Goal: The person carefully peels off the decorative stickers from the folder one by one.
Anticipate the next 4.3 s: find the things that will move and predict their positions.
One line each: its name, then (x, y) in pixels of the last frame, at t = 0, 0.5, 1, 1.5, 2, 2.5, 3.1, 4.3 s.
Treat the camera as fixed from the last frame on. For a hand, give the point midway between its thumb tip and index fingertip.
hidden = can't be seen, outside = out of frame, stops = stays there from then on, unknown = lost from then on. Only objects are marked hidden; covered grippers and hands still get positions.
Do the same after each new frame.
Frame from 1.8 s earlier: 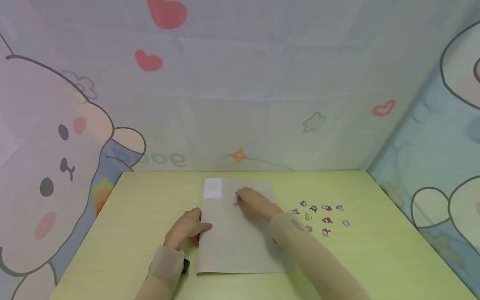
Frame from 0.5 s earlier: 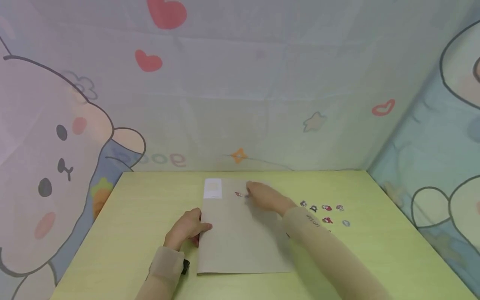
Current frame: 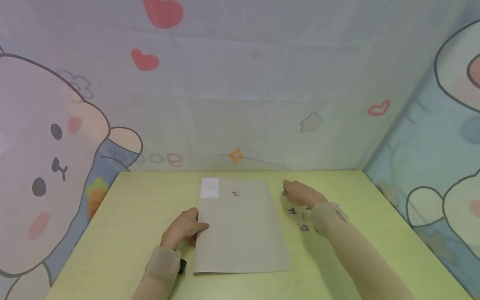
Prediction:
right hand: (287, 191) (291, 195) (291, 192) (268, 187) (243, 190) (243, 192) (241, 192) (238, 191)

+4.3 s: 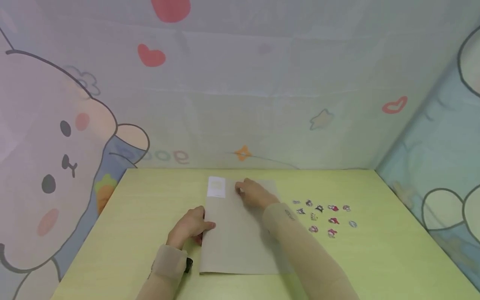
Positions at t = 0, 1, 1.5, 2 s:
pink and white character sticker: hidden (242, 191) (272, 190) (318, 198)
right hand: (245, 190) (250, 188) (277, 184) (318, 191)

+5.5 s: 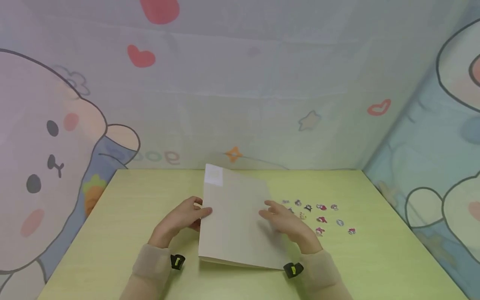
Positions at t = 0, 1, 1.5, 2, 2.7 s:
beige folder: (238, 219) (234, 201) (232, 175) (241, 173) (226, 186)
left hand: (217, 203) (227, 181) (241, 174) (250, 178) (201, 166)
right hand: (267, 201) (246, 166) (240, 146) (241, 149) (254, 157)

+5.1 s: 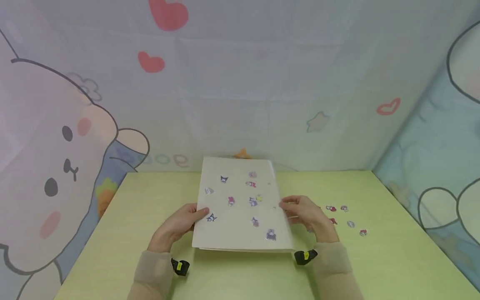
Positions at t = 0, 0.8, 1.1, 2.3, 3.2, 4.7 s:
beige folder: (240, 203) (241, 213) stops
pink and purple character sticker: (255, 222) (255, 222) (255, 222) (255, 222) (256, 230) (283, 214)
left hand: (221, 206) (216, 214) (214, 214) (213, 220) stops
right hand: (284, 198) (284, 204) (287, 202) (260, 220) (260, 224) (288, 205)

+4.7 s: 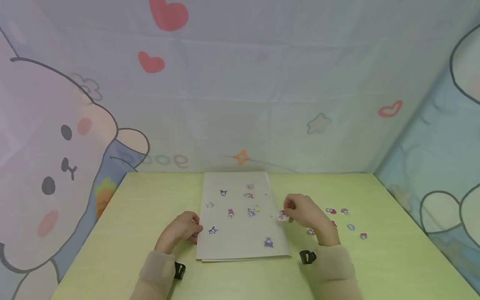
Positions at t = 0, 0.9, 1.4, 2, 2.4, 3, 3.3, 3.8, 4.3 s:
pink and purple character sticker: (282, 216) (298, 226) (298, 225) hidden hidden (298, 227) stops
right hand: (287, 207) (301, 217) (304, 216) (291, 213) (275, 223) (270, 237) (271, 237) (268, 234) (268, 233)

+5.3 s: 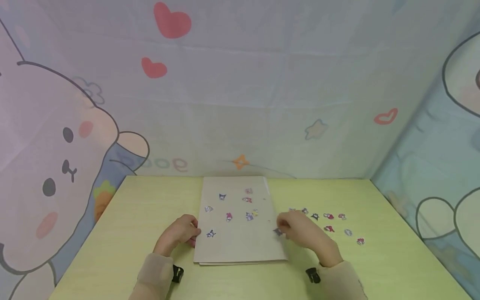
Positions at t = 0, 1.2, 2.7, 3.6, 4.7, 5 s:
large dark purple character sticker: (279, 231) (345, 245) stops
right hand: (283, 223) (347, 238) (274, 205) (224, 225) stops

